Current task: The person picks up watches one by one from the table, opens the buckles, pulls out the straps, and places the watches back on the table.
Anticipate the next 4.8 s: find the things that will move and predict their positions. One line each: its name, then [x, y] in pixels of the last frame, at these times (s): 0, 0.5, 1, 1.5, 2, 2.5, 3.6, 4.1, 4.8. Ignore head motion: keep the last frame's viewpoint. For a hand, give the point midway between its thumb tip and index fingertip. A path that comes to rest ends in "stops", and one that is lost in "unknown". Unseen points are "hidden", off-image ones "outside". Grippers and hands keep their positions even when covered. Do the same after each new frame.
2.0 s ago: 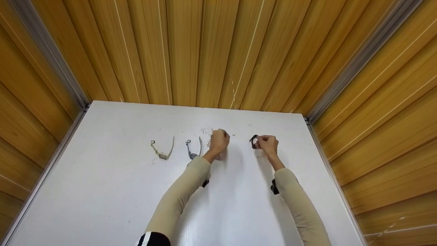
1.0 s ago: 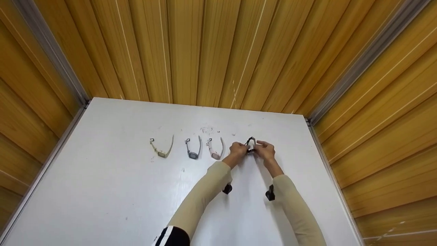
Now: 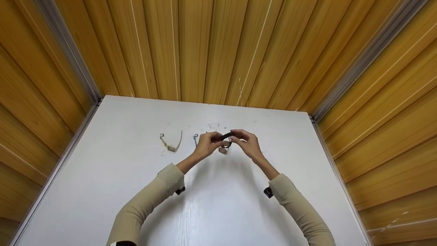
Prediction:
dark-strapped wristwatch: [226, 141] [220, 144] [217, 146] [217, 145] [216, 144] [219, 145] [221, 142] [220, 145] [220, 147]
left hand: [229, 143] [224, 143] [222, 145] [221, 145] [220, 144] [223, 145] stops
right hand: [235, 137] [228, 141] [225, 143] [226, 143] [225, 142] [228, 143] [231, 140] [230, 142] [229, 145]

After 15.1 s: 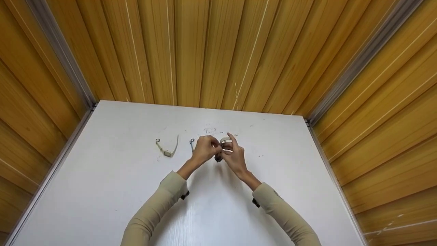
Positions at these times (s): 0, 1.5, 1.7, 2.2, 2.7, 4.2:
dark-strapped wristwatch: [219, 154] [217, 152] [217, 152] [218, 152] [219, 151] [242, 155]
left hand: [223, 149] [220, 151] [218, 149] [216, 145] [217, 143] [238, 147]
right hand: [227, 144] [229, 143] [225, 147] [224, 151] [228, 149] [255, 146]

